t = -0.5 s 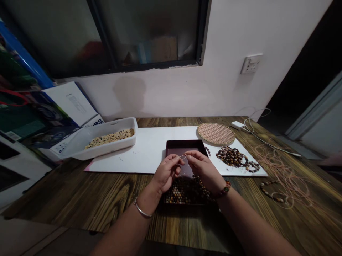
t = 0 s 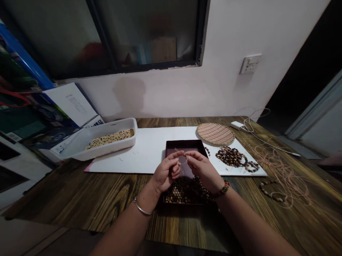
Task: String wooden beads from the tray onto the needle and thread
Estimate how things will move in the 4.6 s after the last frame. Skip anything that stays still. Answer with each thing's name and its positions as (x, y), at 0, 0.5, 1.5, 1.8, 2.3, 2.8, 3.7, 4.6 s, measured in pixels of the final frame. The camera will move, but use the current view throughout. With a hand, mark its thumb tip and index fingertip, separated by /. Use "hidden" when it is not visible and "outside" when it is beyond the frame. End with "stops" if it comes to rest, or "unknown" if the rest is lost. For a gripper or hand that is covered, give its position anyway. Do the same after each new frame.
needle and thread: (183, 159) (180, 162) (175, 162) (174, 159) (178, 162) (180, 152) (183, 155) (176, 157)
left hand: (180, 160)/(184, 153) (176, 156)/(176, 159) (179, 158)/(175, 159) (173, 152)/(171, 155) (175, 152)/(174, 160) (181, 157)/(181, 159) (183, 159)/(182, 161) (178, 158)/(175, 157)
right hand: (185, 157)/(185, 157) (187, 157)/(183, 154) (196, 151)/(194, 147) (197, 161)/(198, 165) (197, 171)/(195, 175) (187, 157)/(187, 157) (185, 158)/(184, 157) (190, 158)/(185, 158)

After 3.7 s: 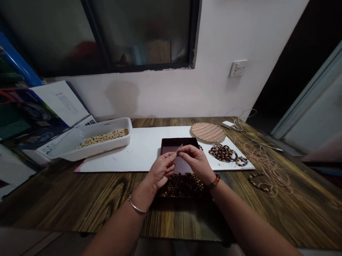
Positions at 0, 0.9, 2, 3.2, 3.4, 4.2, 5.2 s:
needle and thread: (178, 151) (171, 153) (184, 160) (175, 162) (176, 162) (180, 156) (177, 154)
left hand: (178, 154)/(177, 156) (173, 153)/(170, 153) (183, 164)/(183, 166) (184, 191)/(185, 191) (184, 191)/(184, 192) (172, 148)/(174, 152) (174, 150)/(173, 154)
right hand: (180, 153)/(179, 152) (184, 153)/(179, 154) (198, 142)/(197, 145) (198, 142)/(197, 144) (197, 142)/(197, 144) (185, 152)/(181, 153) (183, 156)/(179, 157)

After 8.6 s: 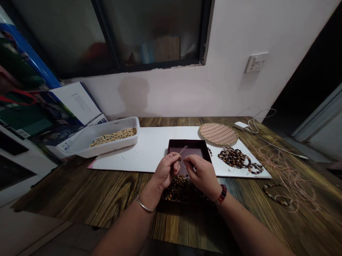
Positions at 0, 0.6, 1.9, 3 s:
needle and thread: (181, 154) (178, 155) (183, 160) (185, 160)
right hand: (187, 163)/(183, 165) (184, 163)/(180, 161) (187, 158)/(183, 160) (187, 158)/(185, 157)

